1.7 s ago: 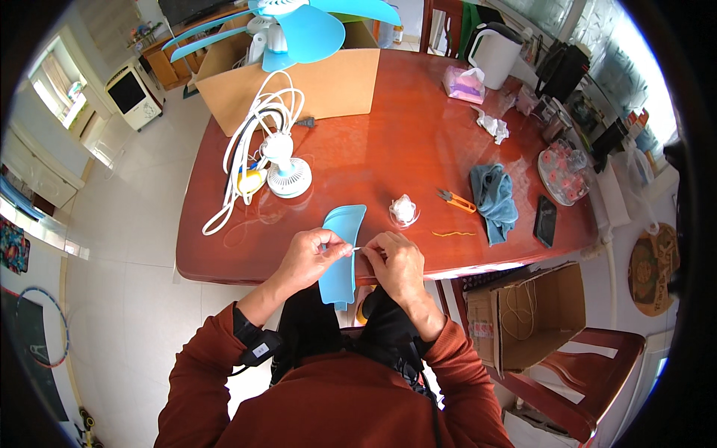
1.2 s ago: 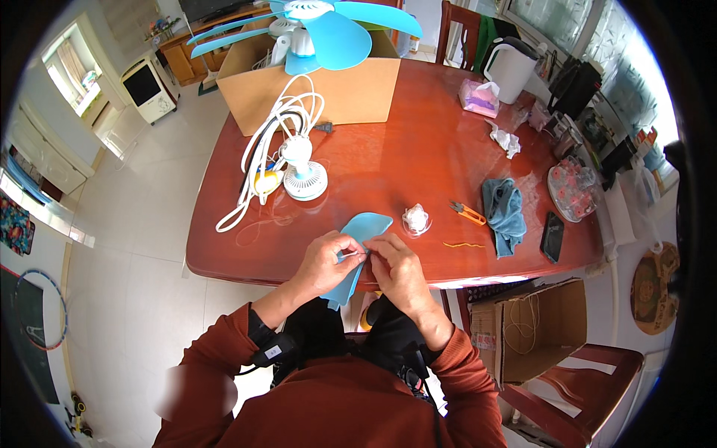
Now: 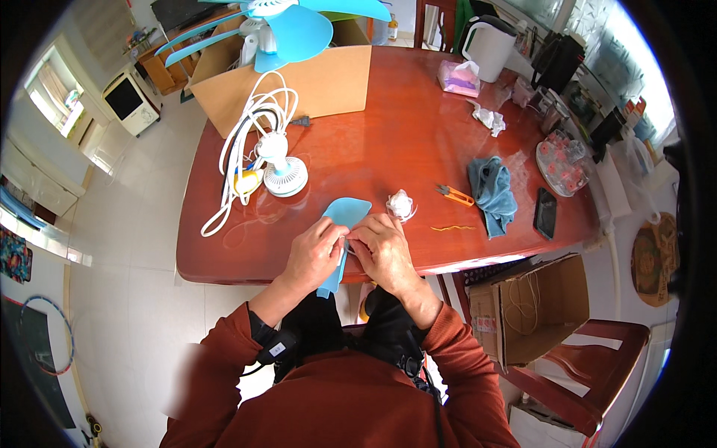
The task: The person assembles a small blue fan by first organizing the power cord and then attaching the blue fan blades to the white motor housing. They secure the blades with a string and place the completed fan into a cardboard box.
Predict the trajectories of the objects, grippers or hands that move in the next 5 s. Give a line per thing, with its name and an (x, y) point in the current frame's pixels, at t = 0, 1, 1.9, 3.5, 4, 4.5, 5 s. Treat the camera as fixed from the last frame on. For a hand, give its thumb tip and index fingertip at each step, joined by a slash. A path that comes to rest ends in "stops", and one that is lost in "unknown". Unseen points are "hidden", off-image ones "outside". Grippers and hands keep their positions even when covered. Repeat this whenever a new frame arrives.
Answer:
bundle of blue fan blades: (339, 241) (339, 235) (360, 182) (389, 12) (343, 48) (334, 53) (337, 59)
blue fan with white clip base: (269, 20) (269, 20) (269, 20) (228, 46) (196, 43) (195, 48) (202, 48)
left hand: (340, 237)/(343, 234) (339, 237)/(333, 237) (321, 217)/(307, 158) (244, 64)/(247, 64) (223, 61)/(213, 57) (215, 73)/(205, 63) (221, 80)/(212, 62)
right hand: (356, 242)/(356, 237) (358, 237)/(359, 230) (385, 215)/(381, 184) (429, 18)/(411, 21) (361, 56)/(362, 52) (359, 59)/(358, 57) (357, 67)/(357, 67)

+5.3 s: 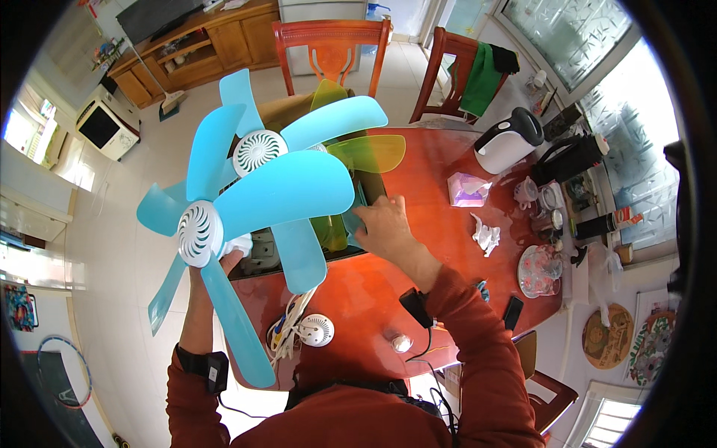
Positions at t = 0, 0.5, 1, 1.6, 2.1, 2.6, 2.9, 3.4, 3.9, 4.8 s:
bundle of blue fan blades: (355, 216) (350, 221) (362, 211) (358, 193) (358, 196) (358, 203) (357, 208) (357, 216) stops
blue fan with white clip base: (204, 234) (204, 235) (196, 237) (195, 216) (211, 200) (202, 216) (187, 159) (139, 164) (119, 196) (153, 239)
left hand: (238, 252)/(217, 224) (240, 249)/(226, 227) (235, 249)/(222, 229) (225, 233)/(207, 198) (229, 231)/(227, 193) (218, 243)/(229, 194) (207, 201)/(217, 163) (143, 156)/(166, 127) (91, 190)/(126, 162) (137, 222)/(163, 208)
right hand: (360, 231)/(361, 219) (346, 247)/(349, 217) (374, 221)/(368, 210) (356, 214)/(358, 200) (357, 232)/(347, 220) (346, 239)/(344, 210) (320, 251)/(305, 227) (300, 276)/(290, 230) (298, 309)/(322, 229) (336, 279)/(326, 253)

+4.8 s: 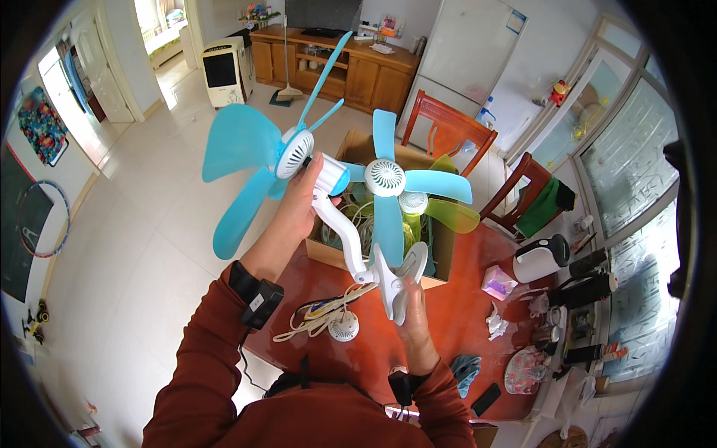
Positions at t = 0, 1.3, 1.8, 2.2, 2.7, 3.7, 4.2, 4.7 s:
blue fan with white clip base: (319, 170) (366, 171) (379, 186) (365, 171) (342, 153) (336, 266) (304, 154) (326, 115)
left hand: (313, 152)/(324, 160) (351, 158)/(370, 156) (388, 187)/(389, 171) (382, 182)/(373, 155) (398, 192)/(390, 151) (357, 269)/(345, 242) (315, 180)/(317, 159) (330, 133)/(330, 120)
right hand: (405, 278)/(400, 263) (412, 281)/(388, 275) (413, 284)/(362, 279) (403, 280)/(365, 273) (407, 269)/(374, 258) (406, 240)/(375, 222) (377, 230)/(341, 241) (373, 245)/(370, 239)

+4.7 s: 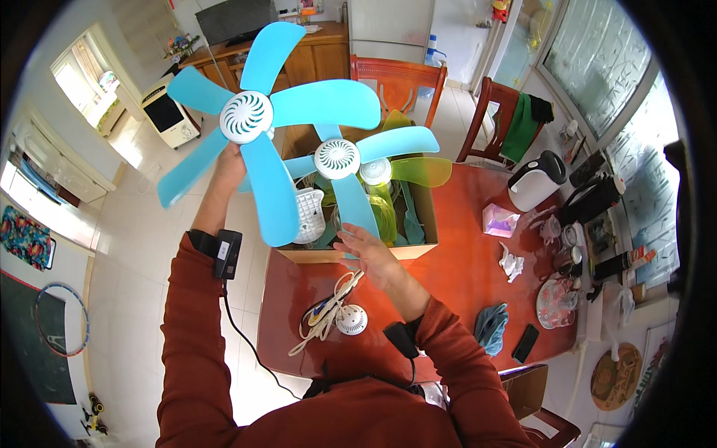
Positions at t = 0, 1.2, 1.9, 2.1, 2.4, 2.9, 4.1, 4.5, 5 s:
blue fan with white clip base: (249, 123) (307, 157) (281, 217) (283, 231) (294, 226) (288, 232) (289, 253) (285, 240) (286, 233)
left hand: (259, 139)/(256, 126) (311, 162)/(309, 153) (278, 216)/(272, 190) (293, 236)/(289, 206) (305, 242)/(304, 214) (297, 238)/(277, 199) (294, 262)/(284, 231) (289, 247)/(285, 218) (291, 240)/(288, 208)
right hand: (343, 234)/(343, 226) (321, 234)/(321, 224) (335, 255)/(328, 247) (338, 284)/(328, 276) (372, 298)/(363, 303) (390, 264)/(394, 246) (378, 280)/(373, 270) (374, 284)/(369, 274) (366, 287)/(364, 274)

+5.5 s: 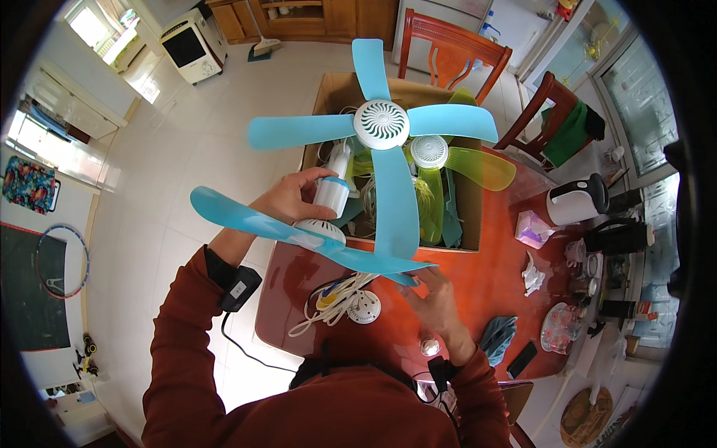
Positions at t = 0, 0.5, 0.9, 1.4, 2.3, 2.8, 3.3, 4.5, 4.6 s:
blue fan with white clip base: (327, 207) (307, 188) (307, 186) (311, 181) (269, 173) (300, 179) (322, 193) (293, 222) (292, 221)
left hand: (332, 218)/(336, 177) (307, 193)/(316, 157) (310, 183)/(315, 151) (319, 163)/(322, 136) (266, 161)/(271, 135) (301, 181)/(306, 146) (327, 203)/(330, 167) (292, 231)/(296, 184) (293, 232)/(295, 185)
right hand: (400, 285)/(404, 270) (409, 255)/(408, 255) (437, 247)/(431, 252) (446, 240)/(440, 246) (434, 238)/(429, 244) (418, 239)/(416, 241) (433, 238)/(432, 241) (380, 211)/(379, 203) (380, 212)/(379, 204)

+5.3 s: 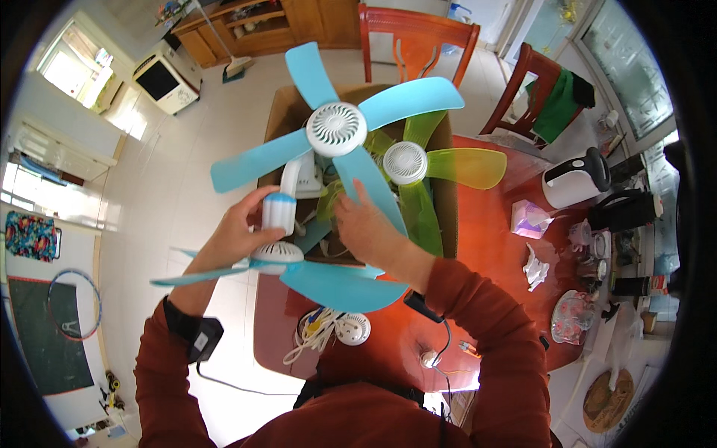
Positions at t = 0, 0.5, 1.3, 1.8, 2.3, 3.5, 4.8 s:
blue fan with white clip base: (278, 224) (285, 222) (316, 217) (298, 228) (303, 250) stops
large cardboard box of fans: (361, 181) (361, 181) (361, 181) (361, 181) (361, 181) (350, 194) (356, 183)
left hand: (283, 236)/(281, 191) (296, 233)/(294, 189) (330, 229)/(315, 199) (294, 241)/(289, 201) (286, 276)/(288, 243) (296, 262)/(293, 244) (309, 288)/(297, 263)
right hand: (351, 237)/(351, 225) (371, 256)/(359, 246) (424, 269)/(431, 234) (445, 278)/(445, 251) (419, 297)/(418, 277) (454, 254)/(457, 244) (419, 301)/(418, 282)

